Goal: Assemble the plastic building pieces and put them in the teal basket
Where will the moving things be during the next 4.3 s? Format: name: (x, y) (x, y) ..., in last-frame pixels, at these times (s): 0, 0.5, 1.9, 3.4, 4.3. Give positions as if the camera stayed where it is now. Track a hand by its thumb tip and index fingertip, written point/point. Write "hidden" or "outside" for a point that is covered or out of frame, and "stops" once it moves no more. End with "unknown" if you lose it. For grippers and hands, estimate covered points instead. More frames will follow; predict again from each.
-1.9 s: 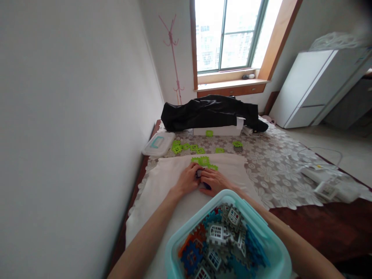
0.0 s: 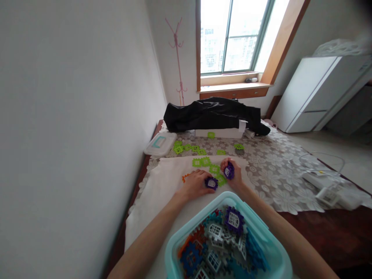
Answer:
purple window piece: (211, 183) (210, 179) (236, 212) (210, 228) (210, 228)
purple window piece: (229, 170) (225, 175) (224, 174) (258, 258) (258, 258)
left hand: (214, 193)/(213, 179) (212, 188)/(212, 175) (234, 231)/(242, 201) (189, 162)/(191, 163) (191, 165)/(192, 164)
right hand: (229, 158)/(228, 166) (221, 162)/(222, 172) (220, 161)/(220, 171) (226, 168)/(220, 175) (207, 174)/(204, 168)

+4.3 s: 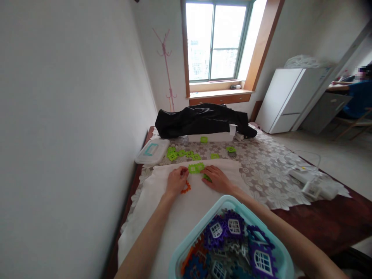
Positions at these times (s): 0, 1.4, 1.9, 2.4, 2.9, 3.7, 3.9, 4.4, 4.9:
grey square piece: (232, 153) hidden (221, 201) (212, 222) stops
orange window piece: (186, 187) (186, 187) (187, 189) (182, 183) outside outside outside outside hidden
left hand: (187, 172)/(188, 171) (189, 172)/(192, 172) (191, 174)/(190, 179) (192, 161)/(188, 172) (240, 234)/(228, 237) (187, 173)/(189, 173) (187, 173)/(189, 173) (179, 160)/(180, 158) (181, 153)/(174, 148)
right hand: (203, 179)/(200, 174) (228, 161)/(223, 160) (224, 187)/(211, 179) (217, 164)/(215, 166) (212, 170)/(209, 170) (207, 177)/(204, 170) (203, 173)/(200, 166) (194, 177)/(192, 171) (196, 177)/(192, 173)

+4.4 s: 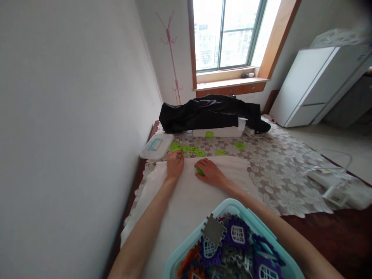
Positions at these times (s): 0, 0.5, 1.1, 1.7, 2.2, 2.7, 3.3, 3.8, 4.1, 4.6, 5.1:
bunch of green building pieces: (200, 170) (202, 171) (206, 165) (217, 152) (217, 153) (231, 144) (228, 144) (210, 139) (206, 140) (203, 143) (196, 152)
bunch of green building pieces: (176, 146) (182, 147) (182, 150) (183, 151) (185, 152) (179, 157) (188, 154) (190, 154) (190, 154) (191, 153) (186, 152)
left hand: (182, 156)/(183, 155) (185, 149)/(178, 143) (185, 151)/(180, 148) (187, 153)/(181, 145) (182, 145)/(184, 149) (169, 141)/(175, 149) (193, 151)/(192, 151) (193, 156)/(190, 150) (194, 156)/(191, 151) (193, 156)/(191, 149) (189, 152)/(188, 152)
right hand: (197, 174)/(195, 168) (199, 174)/(195, 170) (203, 164)/(200, 164) (214, 154)/(217, 151) (214, 155)/(216, 151) (230, 144)/(229, 141) (225, 145)/(227, 139) (208, 141)/(211, 136) (207, 143)/(208, 139) (202, 146)/(203, 142) (194, 156)/(192, 149)

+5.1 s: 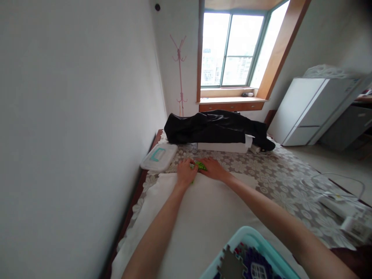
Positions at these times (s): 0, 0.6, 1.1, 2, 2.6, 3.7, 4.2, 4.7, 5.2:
teal plastic basket: (249, 265) (249, 265) (249, 265) (249, 265) (249, 265) (249, 265) (249, 265) outside outside
bunch of green building pieces: (202, 166) (200, 166) (201, 165) (208, 151) outside outside stops
bunch of green building pieces: (191, 165) (188, 178) outside outside stops
single green window piece: hidden hidden hidden hidden (207, 167) (211, 169) outside stops
left hand: (195, 165)/(194, 165) (194, 175)/(189, 179) outside outside/(239, 236) (204, 180)/(205, 181) (198, 181)/(201, 180) stops
right hand: (199, 170)/(198, 162) (201, 170)/(200, 165) (203, 169)/(201, 163) (206, 154)/(207, 150) outside (209, 172)/(206, 166) (277, 274)/(252, 247) (275, 254)/(254, 242) (259, 240)/(245, 224)

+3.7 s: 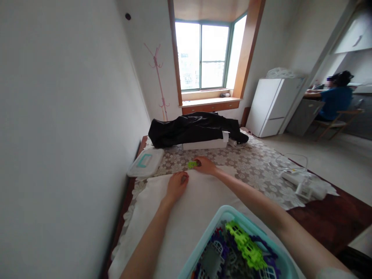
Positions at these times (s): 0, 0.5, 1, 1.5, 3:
teal plastic basket: (235, 253) (235, 253) outside (216, 262) (222, 274)
single green window piece: (192, 164) (218, 271) stops
right hand: (191, 167)/(189, 163) (242, 230)/(226, 218) (247, 221)/(231, 216) (236, 214)/(224, 204) (263, 248)/(254, 249)

